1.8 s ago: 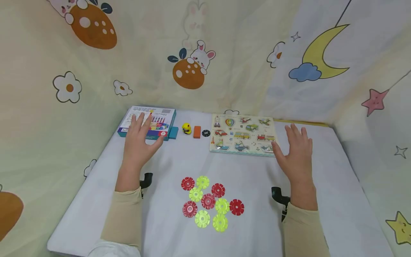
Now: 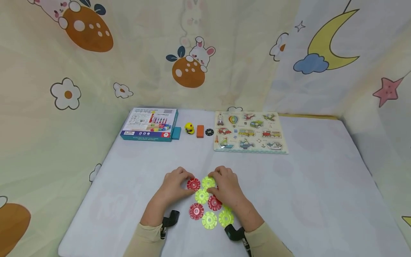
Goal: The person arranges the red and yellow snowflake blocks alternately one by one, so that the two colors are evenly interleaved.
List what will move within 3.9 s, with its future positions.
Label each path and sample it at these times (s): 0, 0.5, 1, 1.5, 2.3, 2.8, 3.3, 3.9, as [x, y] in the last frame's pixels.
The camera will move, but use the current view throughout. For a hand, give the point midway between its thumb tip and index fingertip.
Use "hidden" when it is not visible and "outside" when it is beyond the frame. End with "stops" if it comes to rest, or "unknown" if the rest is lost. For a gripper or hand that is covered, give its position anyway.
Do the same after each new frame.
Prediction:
red snowflake block: [193, 185] [193, 185] [194, 187] [194, 188] [169, 155] [169, 157] stops
yellow snowflake block: [208, 183] [209, 183] [207, 185] [208, 187] [209, 186] [209, 185] [209, 183] [205, 172]
left hand: [196, 186] [195, 187] [198, 189] [198, 189] [172, 156] stops
right hand: [209, 184] [210, 186] [210, 188] [212, 189] [213, 187] [214, 185] [213, 183] [211, 170]

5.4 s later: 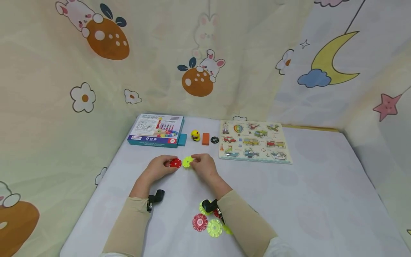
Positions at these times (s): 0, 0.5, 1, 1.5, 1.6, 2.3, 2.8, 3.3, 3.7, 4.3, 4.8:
red snowflake block: [231, 193] [231, 193] [231, 193] [231, 193] [231, 193] [231, 193] [229, 195] [226, 182] [211, 166] [200, 164] [200, 165]
left hand: [178, 163] [178, 163] [181, 161] [188, 163] stops
right hand: [191, 161] [191, 162] [192, 163] [198, 164] [201, 164] [227, 189] [230, 197] [224, 180] [211, 165] [199, 164] [203, 166]

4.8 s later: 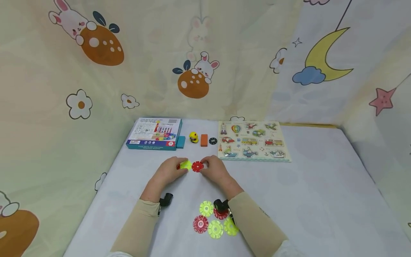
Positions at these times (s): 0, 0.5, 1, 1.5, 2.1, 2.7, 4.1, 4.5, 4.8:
yellow snowflake block: [206, 208] [206, 208] [206, 208] [206, 208] [206, 207] [207, 187] [208, 168] stops
left hand: [189, 166] [198, 167] [198, 166] [198, 167] [198, 167] [198, 167] [204, 167] [210, 168] [210, 168]
right hand: [201, 167] [201, 167] [203, 181] [205, 211] [205, 211] [206, 188] [215, 169] stops

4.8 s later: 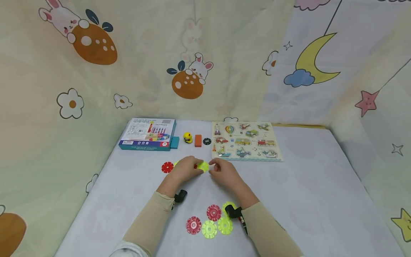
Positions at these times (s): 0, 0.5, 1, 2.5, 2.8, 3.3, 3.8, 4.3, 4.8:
red snowflake block: [214, 213] [214, 213] [213, 213] [215, 167] stops
yellow snowflake block: [228, 209] [228, 209] [228, 209] [228, 209] [228, 209] [228, 209] [228, 209] [229, 209] [227, 180]
left hand: [204, 168] [204, 168] [204, 168] [204, 168] [210, 167] [215, 169] stops
right hand: [210, 169] [214, 203] [212, 214] [219, 170] [219, 170] [222, 174] [228, 209] [227, 211] [228, 182]

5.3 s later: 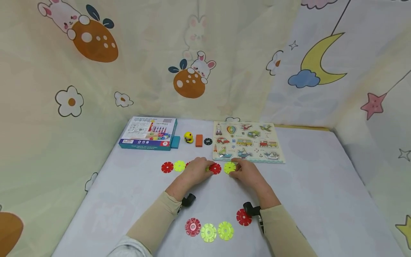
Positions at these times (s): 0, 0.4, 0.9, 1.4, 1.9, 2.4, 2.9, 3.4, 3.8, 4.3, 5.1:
red snowflake block: [193, 227] [193, 227] [193, 227] [193, 227] [192, 227] [194, 229] [220, 191] [243, 169] [240, 169] stops
left hand: [216, 170] [217, 168] [228, 170] [228, 170] [228, 170] [228, 170] [228, 170] [228, 171] [228, 170] [240, 169] [241, 170]
right hand: [233, 168] [235, 171] [235, 172] [213, 204] [190, 233] [193, 236] [217, 191] [243, 169] [245, 171] [246, 172] [225, 202]

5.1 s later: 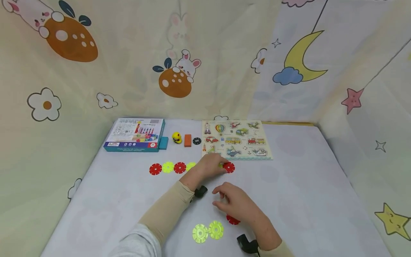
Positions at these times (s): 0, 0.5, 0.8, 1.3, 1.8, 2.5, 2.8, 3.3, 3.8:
yellow snowflake block: [200, 233] [200, 234] [200, 234] [238, 181] [244, 166] stops
left hand: [230, 168] [230, 168] [230, 168] [230, 168] [230, 168] [233, 168] [241, 168] stops
right hand: [214, 201] [201, 240] [201, 235] [235, 178] [246, 163] [247, 168] [247, 168] [247, 176] [233, 217]

